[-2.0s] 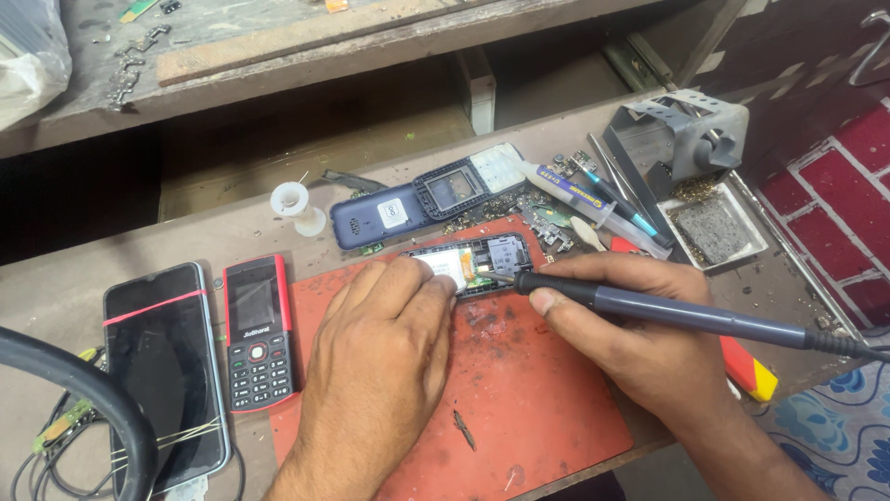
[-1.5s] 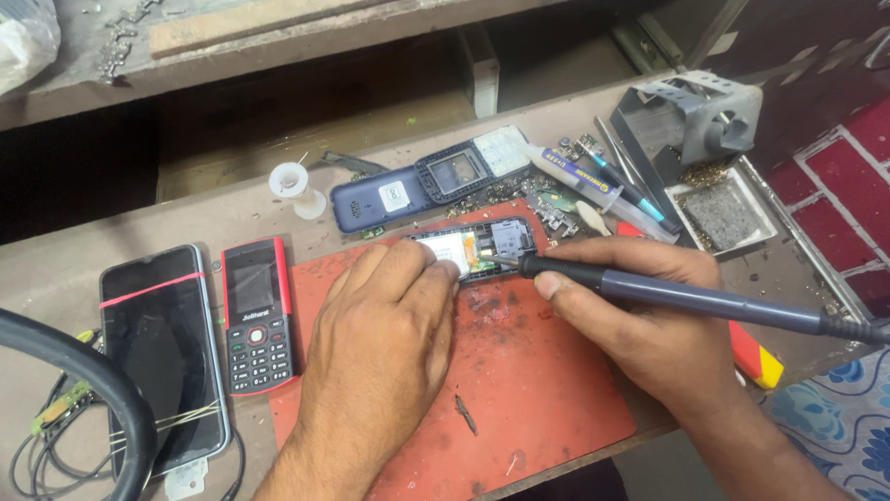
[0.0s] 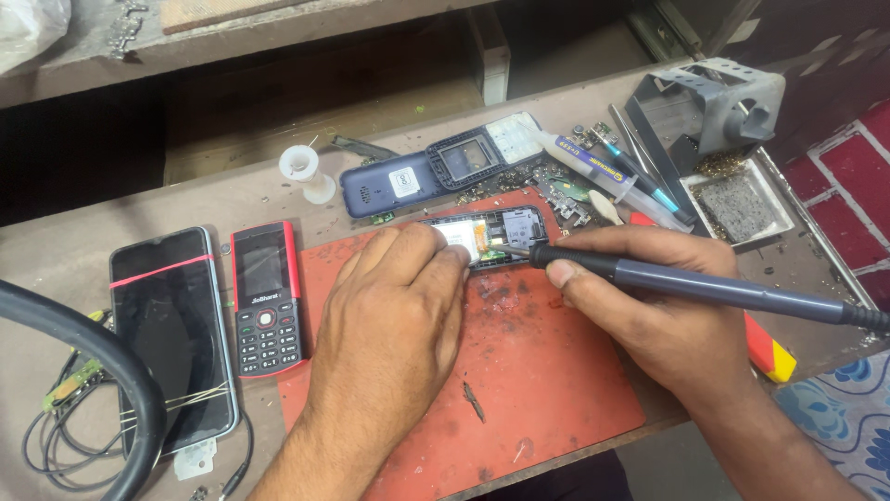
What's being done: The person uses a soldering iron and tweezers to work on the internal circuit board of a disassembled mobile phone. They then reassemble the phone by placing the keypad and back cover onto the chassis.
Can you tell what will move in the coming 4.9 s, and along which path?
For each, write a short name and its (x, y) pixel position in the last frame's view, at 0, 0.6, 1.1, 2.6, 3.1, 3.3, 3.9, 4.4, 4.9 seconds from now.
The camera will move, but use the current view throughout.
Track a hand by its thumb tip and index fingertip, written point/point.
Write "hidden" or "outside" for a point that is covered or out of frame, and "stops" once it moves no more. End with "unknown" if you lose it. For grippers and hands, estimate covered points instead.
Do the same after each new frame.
blue-gray soldering iron: (684, 284) (684, 283) (684, 283) (677, 280) (678, 281) (678, 281) (721, 290) (761, 292) (761, 290)
open phone chassis with circuit board: (481, 238) (480, 238) (480, 239) (480, 240) (479, 238) (479, 239) (484, 239) (500, 244) (507, 266)
curved metal tweezers: hidden hidden hidden hidden hidden hidden (467, 298) (488, 268) (509, 294)
left hand: (459, 283)/(458, 255) (460, 280)/(457, 255) (459, 283)/(459, 254) (460, 283)/(457, 255) (460, 284)/(457, 256) (460, 285)/(457, 256) (469, 273)/(456, 199) (450, 265)/(477, 201) (466, 262)/(522, 218)
right hand: (563, 272)/(562, 242) (562, 271)/(565, 240) (562, 274)/(562, 243) (558, 270)/(558, 238) (557, 271)/(557, 239) (558, 268)/(557, 238) (585, 252)/(589, 220) (641, 232)/(646, 200) (645, 230)/(653, 198)

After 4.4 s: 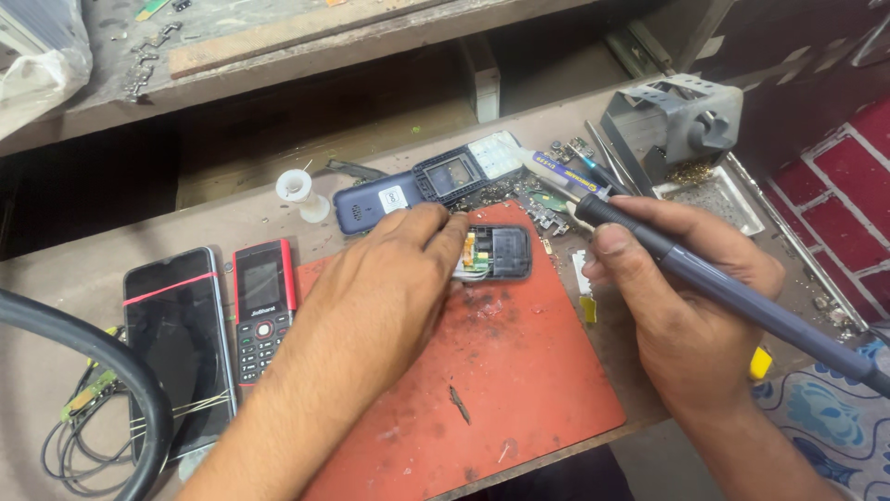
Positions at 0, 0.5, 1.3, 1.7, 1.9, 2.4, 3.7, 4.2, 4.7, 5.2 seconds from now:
blue-gray soldering iron: (723, 288) (724, 286) (711, 283) (681, 284) (684, 277) (679, 245) (648, 277) stops
open phone chassis with circuit board: (481, 252) (488, 273) (460, 240) (462, 255) stops
curved metal tweezers: (470, 276) (490, 299) (525, 341) (392, 202) (382, 199) (366, 208) (419, 217) stops
left hand: (434, 273)/(457, 212) (448, 270)/(499, 227) (451, 357)/(521, 327) (404, 229)/(430, 193) (410, 210)/(411, 213) (385, 197)/(391, 189) (428, 233)/(410, 210) stops
right hand: (611, 236)/(614, 206) (614, 234)/(621, 203) (600, 237)/(592, 211) (556, 269)/(555, 235) (560, 262)/(556, 239) (546, 253)/(537, 225) (524, 280)/(526, 253) stops

